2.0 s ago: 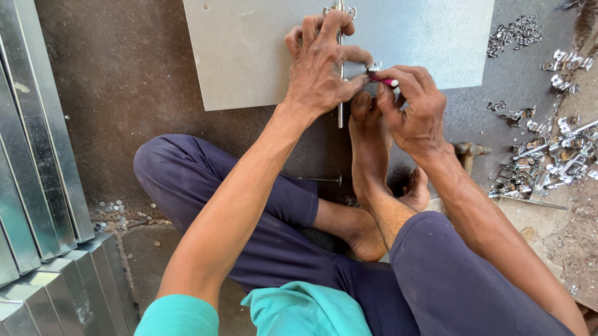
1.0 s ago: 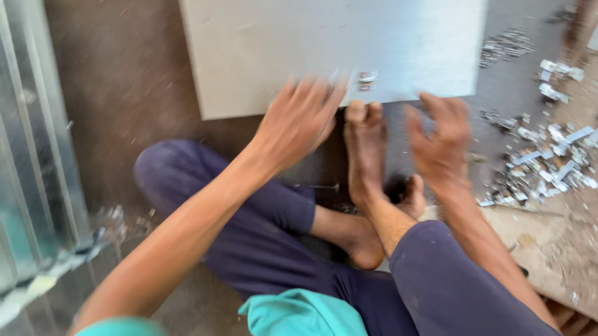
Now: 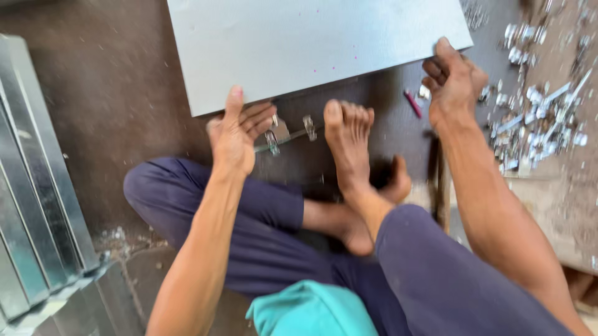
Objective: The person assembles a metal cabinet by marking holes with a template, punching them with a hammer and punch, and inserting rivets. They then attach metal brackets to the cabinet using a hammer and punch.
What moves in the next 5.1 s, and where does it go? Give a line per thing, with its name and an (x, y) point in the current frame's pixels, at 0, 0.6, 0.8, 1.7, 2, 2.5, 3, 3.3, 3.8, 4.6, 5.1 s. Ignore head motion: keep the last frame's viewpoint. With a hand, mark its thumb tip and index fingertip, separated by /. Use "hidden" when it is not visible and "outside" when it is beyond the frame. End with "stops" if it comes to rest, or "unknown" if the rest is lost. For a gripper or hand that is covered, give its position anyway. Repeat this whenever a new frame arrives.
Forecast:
galvanized sheet-metal cabinet door: (313, 23) (317, 37) stops
wooden-handled ball-peen hammer: (442, 182) (442, 182) (442, 182) (427, 115) (470, 126) (433, 120) (447, 112) (444, 108) (553, 92) (490, 85) (497, 95)
steel punch with flat round head: (306, 180) (306, 180) (310, 163) (332, 70) (331, 62) (343, 66) (343, 61) (339, 38) (370, 40) (369, 50) (367, 47)
left hand: (236, 82)/(257, 90) (293, 150)/(293, 145) (301, 179)/(305, 171) (333, 78)/(333, 60) (330, 74)/(330, 61) (349, 69)/(348, 57) (345, 66)/(352, 52) (353, 46)/(357, 25) (369, 51)/(376, 27) (370, 56)/(376, 42) (367, 54)/(372, 43)
right hand: (444, 37)/(441, 45) (441, 89)/(449, 85) (436, 185)/(464, 174) (437, 164)/(437, 150) (456, 167)/(451, 155) (439, 170)/(444, 149) (445, 158)/(442, 140) (437, 159)/(438, 148) (478, 147)/(472, 138) (470, 152)/(464, 144) (466, 152)/(460, 148)

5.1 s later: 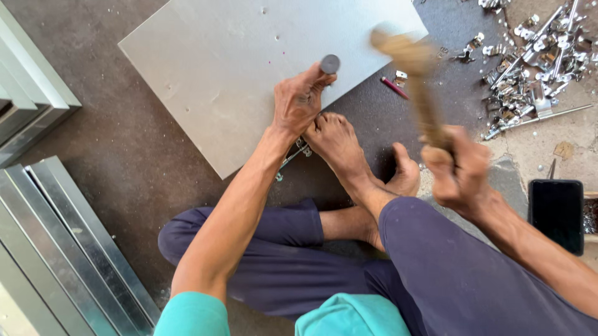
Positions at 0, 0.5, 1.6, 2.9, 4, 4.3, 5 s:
galvanized sheet-metal cabinet door: (269, 49) (260, 60) (245, 66) stops
sliding bolt rod with hasp: (292, 156) (292, 156) (292, 156) (292, 156) (292, 156) (292, 156) (274, 173)
wooden-handled ball-peen hammer: (422, 98) (425, 10) (295, 110) (280, 96) (371, 54) (395, 155) (399, 163)
steel punch with flat round head: (329, 71) (152, 147) (235, 79) (262, 73) (279, 56) (256, 124) (313, 213)
left hand: (327, 79)/(328, 68) (158, 151)/(160, 146) (241, 84)/(238, 77) (267, 77)/(261, 65) (283, 66)/(280, 53) (258, 125)/(261, 120) (286, 177)/(251, 147)
right hand: (434, 147)/(432, 143) (395, 64)/(420, 54) (336, 139)/(336, 123) (337, 131)/(336, 115) (373, 114)/(372, 103) (424, 179)/(423, 157) (398, 111)/(395, 102)

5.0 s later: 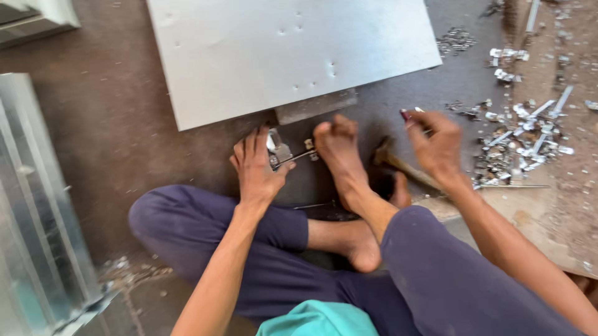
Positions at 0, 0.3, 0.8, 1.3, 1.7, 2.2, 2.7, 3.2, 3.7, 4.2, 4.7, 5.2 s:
galvanized sheet-metal cabinet door: (292, 26) (292, 26) (292, 26) (292, 26) (292, 26) (292, 26) (292, 26) (290, 32) (306, 4) (253, 63) (235, 34) (229, 16)
sliding bolt rod with hasp: (283, 159) (296, 171) (283, 165) (277, 170) stops
small shiny metal bracket: hidden hidden (243, 179) (316, 122) (317, 123) (329, 136) (314, 89) (299, 80) hidden hidden hidden hidden
rectangular steel anvil block: (316, 105) (316, 105) (316, 105) (316, 105) (316, 105) (316, 105) (316, 105) (316, 105) (316, 105) (316, 105) (306, 108) (298, 78)
left hand: (292, 166)/(264, 127) (296, 197)/(294, 166) (239, 188)/(242, 161) (317, 133)/(317, 124) (317, 145)/(316, 125) (318, 149)/(320, 137) (302, 85)/(301, 81) (298, 85)/(294, 85) (234, 89)/(243, 73) (287, 86)/(299, 97) (261, 58)/(270, 61) (257, 41)/(262, 46)
right hand: (412, 126)/(410, 117) (446, 78)/(453, 70) (434, 76)/(436, 72) (382, 132)/(381, 132) (328, 139)/(330, 135) (339, 132)/(336, 122) (323, 86)/(325, 77) (315, 106)/(301, 75) (316, 78)/(326, 55) (303, 75)/(300, 82) (304, 113)/(319, 84) (293, 61)/(313, 28)

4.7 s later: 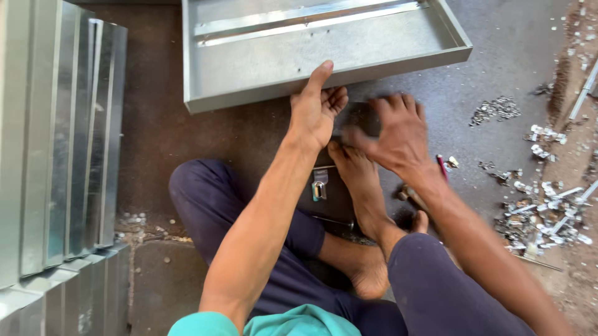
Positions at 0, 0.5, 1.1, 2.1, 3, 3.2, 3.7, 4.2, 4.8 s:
galvanized sheet-metal cabinet door: (320, 35) (319, 20) (323, 62) (334, 72) (350, 52) (355, 48) (361, 38) (383, 51) (376, 54)
wooden-handled ball-peen hammer: (413, 198) (413, 198) (413, 198) (391, 132) (515, 148) (458, 154) (432, 165) (444, 150) (467, 134)
rectangular steel anvil block: (360, 118) (362, 89) hidden hidden (372, 111) stops
left hand: (327, 64)/(331, 69) (327, 48)/(329, 54) (349, 128)/(349, 125) (347, 124)/(338, 111) (323, 95)/(332, 96) (341, 89)/(343, 92) (347, 91)/(347, 92) (349, 115)/(338, 97) (340, 110)/(331, 93)
right hand: (350, 123)/(369, 103) (354, 74)/(380, 51) (421, 97)/(418, 102) (411, 175)/(413, 185) (380, 165)/(375, 166) (426, 173)/(411, 179) (439, 185)/(423, 211) (379, 164)/(384, 170) (355, 142)/(356, 140)

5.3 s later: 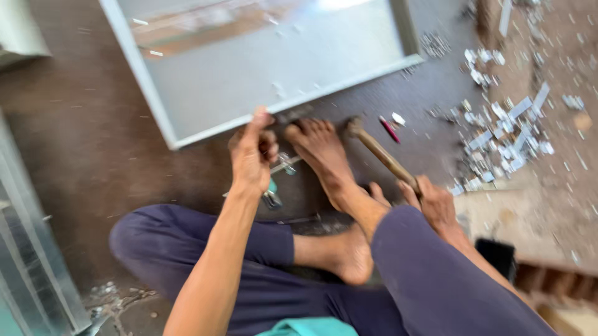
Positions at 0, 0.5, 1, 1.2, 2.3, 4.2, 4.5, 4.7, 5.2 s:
galvanized sheet-metal cabinet door: (262, 42) (282, 18) (282, 18) (282, 18) (282, 18) outside (309, 41) (298, 37) (292, 36)
small shiny metal bracket: (398, 119) (431, 127) (396, 114) (380, 108) (367, 127) outside hidden hidden hidden
wooden-handled ball-peen hammer: (385, 159) (419, 174) stops
left hand: (269, 114)/(278, 120) (426, 118)/(431, 119) (414, 130)/(424, 130) (384, 115)/(383, 100) (361, 136)/(363, 125) outside (289, 99)/(285, 74) (301, 125)/(295, 116) (273, 114)/(272, 112)
right hand: (358, 158)/(365, 152) (458, 120)/(464, 111) (437, 91)/(441, 87) (422, 71)/(423, 68) (374, 130)/(370, 124) outside (326, 61)/(316, 64) (313, 83)/(312, 83) (328, 100)/(337, 82)

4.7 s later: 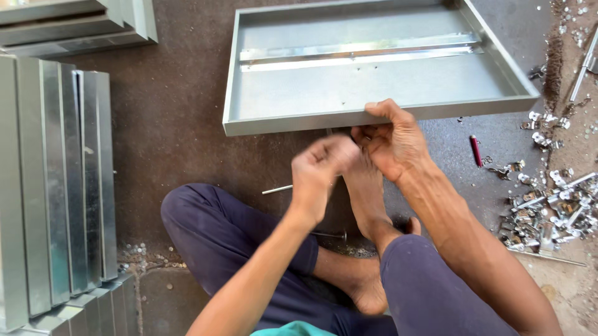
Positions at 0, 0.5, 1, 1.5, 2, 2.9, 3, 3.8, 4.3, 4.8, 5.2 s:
galvanized sheet-metal cabinet door: (369, 63) (363, 63) (352, 84) (355, 87) (354, 88) (379, 67) (389, 57) (379, 76) (374, 82) (381, 82) (375, 78)
wooden-handled ball-peen hammer: (446, 205) (446, 205) (446, 205) (393, 180) (477, 155) (449, 198) (449, 198) (441, 200) (437, 202) (429, 144) (547, 183)
left hand: (354, 139)/(349, 131) (327, 126)/(326, 125) (345, 154)/(332, 142) (341, 153)/(333, 139) (340, 152)/(327, 134) (341, 103)/(347, 106) (333, 79)/(347, 85) (287, 122)/(289, 125) (304, 109)/(288, 109) (305, 107)/(283, 100) (302, 107)/(287, 99)
right hand: (373, 105)/(371, 106) (383, 124)/(395, 111) (423, 191)/(438, 177) (409, 223)/(413, 213) (412, 203)/(421, 200) (395, 161)/(426, 133) (349, 122)/(358, 102) (374, 140)/(370, 122) (458, 232)/(463, 231) (345, 173)/(342, 157) (345, 175)/(335, 157)

